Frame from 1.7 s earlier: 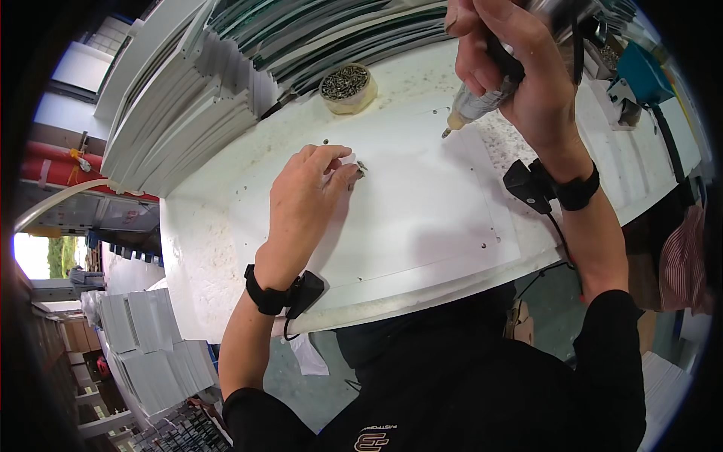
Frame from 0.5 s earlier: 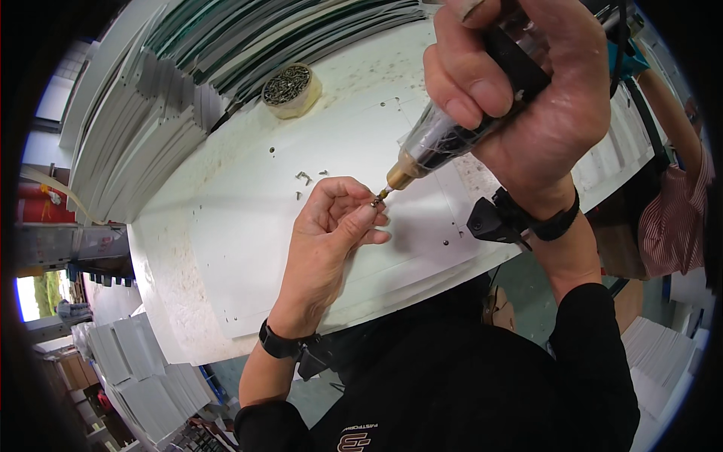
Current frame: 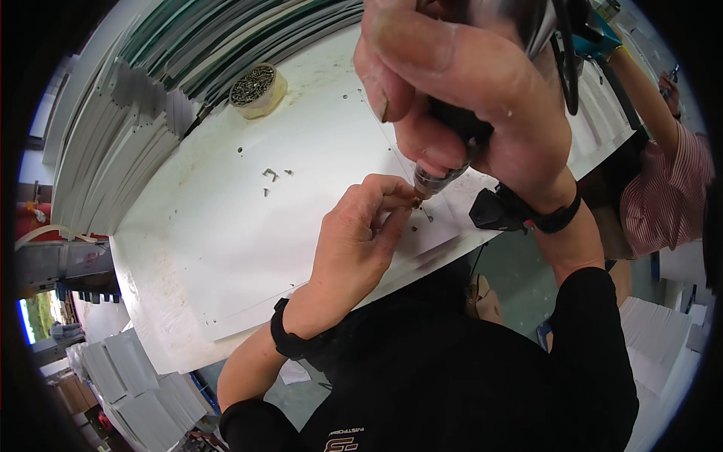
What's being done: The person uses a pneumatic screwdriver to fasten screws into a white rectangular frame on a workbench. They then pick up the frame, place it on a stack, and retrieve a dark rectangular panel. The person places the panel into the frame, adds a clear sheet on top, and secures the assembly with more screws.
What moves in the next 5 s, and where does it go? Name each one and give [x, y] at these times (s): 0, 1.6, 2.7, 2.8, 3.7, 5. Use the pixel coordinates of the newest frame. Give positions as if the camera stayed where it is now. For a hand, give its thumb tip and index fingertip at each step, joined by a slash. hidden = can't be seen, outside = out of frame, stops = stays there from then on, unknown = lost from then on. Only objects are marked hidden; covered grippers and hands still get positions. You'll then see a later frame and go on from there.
pneumatic screwdriver: [469, 102] [490, 84] [447, 56] [448, 54] [430, 54] [443, 52]
small metal screw: hidden hidden [355, 189] [355, 188] [390, 145] [389, 148]
left hand: [399, 217]/[403, 195] [283, 177]/[284, 170] [350, 194]/[344, 179] [349, 194]/[345, 180] [376, 157]/[380, 141] [264, 173]/[261, 166]
right hand: outside/[409, 34] outside/[428, 9] unknown

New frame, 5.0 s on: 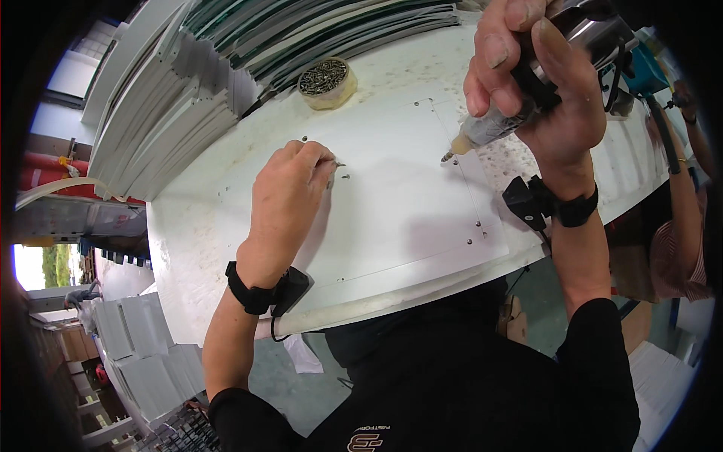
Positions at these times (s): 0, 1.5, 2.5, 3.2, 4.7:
pneumatic screwdriver: [537, 88] [516, 86] [461, 21] [488, 35] [411, 170]
small metal screw: [340, 165] [377, 174] [444, 93] [447, 104] hidden
left hand: [327, 165]/[324, 158] [387, 182]/[386, 176] [418, 115]/[422, 110] [346, 141]/[351, 131] [316, 251]/[315, 251]
right hand: [559, 30]/[526, 17] [583, 1]/outside outside outside outside/[370, 19]

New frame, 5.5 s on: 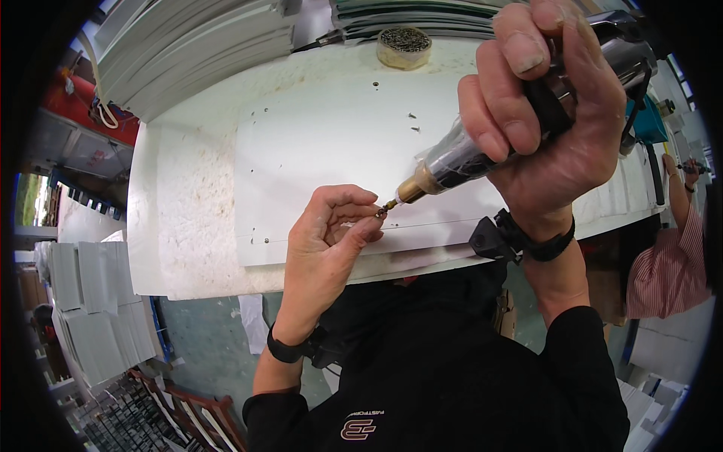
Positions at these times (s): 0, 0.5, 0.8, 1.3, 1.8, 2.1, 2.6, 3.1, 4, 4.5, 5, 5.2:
pneumatic screwdriver: [529, 115] [516, 124] [492, 134] [466, 147] [451, 153] [562, 120] [575, 77] [555, 43] [495, 25] outside [392, 0] [390, 6]
small metal screw: [381, 212] [394, 217] [401, 221] [399, 221] [397, 225] stops
small metal screw: [411, 115] [411, 115] [411, 115] [411, 115] [411, 115] [411, 115] [416, 127] [405, 127] [381, 129] [372, 99] [376, 90] [377, 57]
left hand: [374, 220]/[366, 197] [383, 225]/[385, 202] [383, 227]/[393, 206] [369, 233]/[389, 206] [358, 222]/[370, 197] [378, 204]/[377, 184] [405, 135]/[407, 125] [385, 145]/[380, 136] [378, 133]/[372, 121] [363, 106]/[361, 93] [362, 98]/[365, 84] [352, 95]/[357, 77]
right hand: [578, 33]/[545, 21] [560, 26]/[506, 45] [465, 94]/[445, 105] [402, 146]/[419, 125] [355, 200]/[374, 158] [566, 23]/[512, 44] [595, 11]/[564, 26] outside outside outside outside outside

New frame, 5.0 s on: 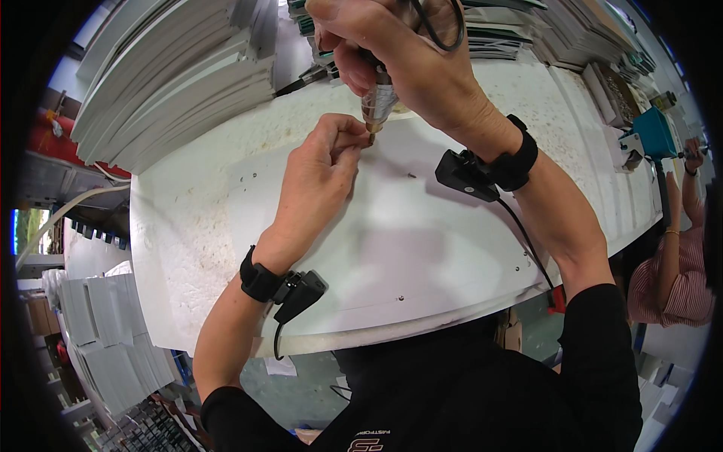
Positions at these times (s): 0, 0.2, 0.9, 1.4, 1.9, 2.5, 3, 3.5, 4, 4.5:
pneumatic screwdriver: [382, 62] [379, 66] [473, 68] [514, 66] [499, 175] [231, 408] [185, 372] [172, 347] [161, 327] [266, 238]
small metal screw: [411, 175] [411, 175] [411, 175] [391, 236] [369, 297] [327, 303] [289, 289] [284, 271] [245, 329] hidden
left hand: [356, 150]/[358, 131] [345, 148]/[349, 125] [392, 182]/[397, 160] [383, 184]/[388, 172] [361, 308]/[351, 303] [307, 325]/[295, 315] [274, 314]/[258, 306] [264, 302]/[254, 288] [253, 314]/[235, 296] [279, 319]/[277, 285]
right hand: outside/[327, 23] [311, 10]/[330, 35] outside outside unknown

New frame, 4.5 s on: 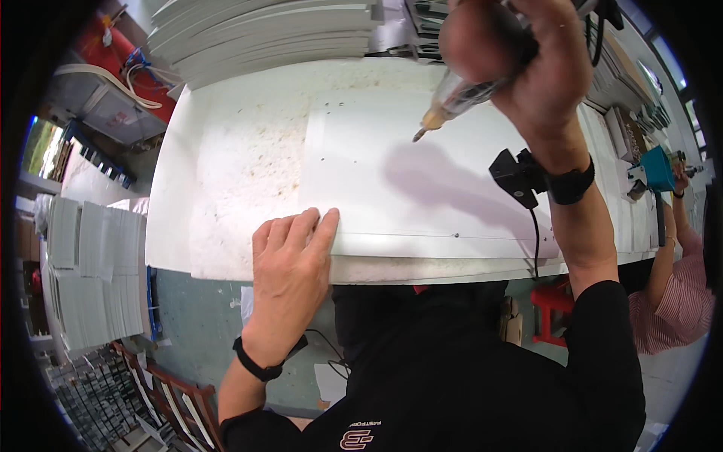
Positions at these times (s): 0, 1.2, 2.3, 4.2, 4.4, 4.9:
pneumatic screwdriver: [491, 62] [598, 66] [566, 74] [291, 71] [287, 74] [266, 83]
small metal screw: hidden hidden [339, 142] [329, 174] [329, 175] [314, 168]
left hand: [316, 248]/[333, 206] [452, 75]/[451, 70] [359, 131]/[350, 133] [306, 177]/[303, 159] [305, 182]/[301, 159] [312, 201]/[291, 159]
right hand: outside [633, 28]/[601, 30] [597, 15]/[577, 33] [232, 37]/[236, 44] [228, 42]/[235, 50] [208, 99]/[232, 99]

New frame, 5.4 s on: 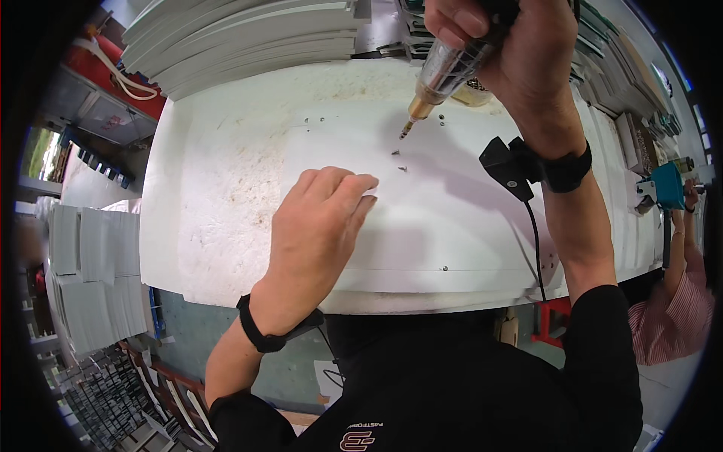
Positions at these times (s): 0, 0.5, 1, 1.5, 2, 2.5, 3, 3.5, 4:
pneumatic screwdriver: [469, 43] [526, 63] [531, 67] [493, 64] [294, 39] [263, 53] [249, 68] [188, 82] [217, 149]
small metal screw: [402, 168] [406, 171] [375, 192] [373, 194] [314, 143] [315, 133] [305, 135] stops
left hand: [361, 202]/[367, 180] [392, 176]/[391, 168] [372, 191]/[363, 183] [368, 193]/[356, 175] [305, 148]/[299, 132] [289, 137]/[292, 119] [272, 132]/[277, 113] [300, 168]/[283, 135] [302, 171]/[297, 149]

